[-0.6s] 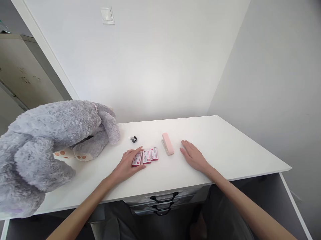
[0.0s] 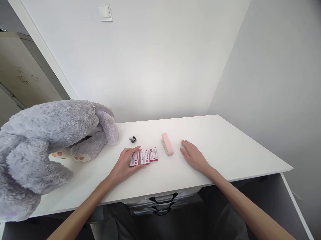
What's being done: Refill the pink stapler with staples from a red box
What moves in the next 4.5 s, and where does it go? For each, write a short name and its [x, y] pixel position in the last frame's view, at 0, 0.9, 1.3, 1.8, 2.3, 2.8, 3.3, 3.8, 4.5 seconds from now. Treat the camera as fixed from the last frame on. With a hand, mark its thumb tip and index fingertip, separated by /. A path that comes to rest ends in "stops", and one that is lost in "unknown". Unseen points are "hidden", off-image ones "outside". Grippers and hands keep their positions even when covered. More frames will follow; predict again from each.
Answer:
red staple box: [134, 159] [143, 153] [155, 150] [154, 152] [161, 148] stops
red staple box: [144, 157] [155, 151] hidden hidden hidden hidden hidden hidden hidden
small black staple remover: [132, 139] [132, 139] [132, 139] [132, 139] [132, 139] [132, 139] [143, 140] [159, 139] [160, 139]
left hand: [143, 163]/[141, 147] [152, 160]/[148, 140] [164, 159]/[160, 136] [154, 161]/[152, 140] [163, 156]/[158, 138] [142, 140]/[138, 131] [145, 144]/[144, 134] [157, 138]/[160, 133] [146, 131]/[148, 131]
right hand: [182, 149]/[180, 143] [175, 134]/[171, 135] [173, 133]/[170, 134] [173, 133]/[170, 134] [176, 137]/[172, 134] [176, 138]/[172, 134] [176, 138]/[172, 134] [176, 138]/[172, 134] [171, 133]/[168, 131]

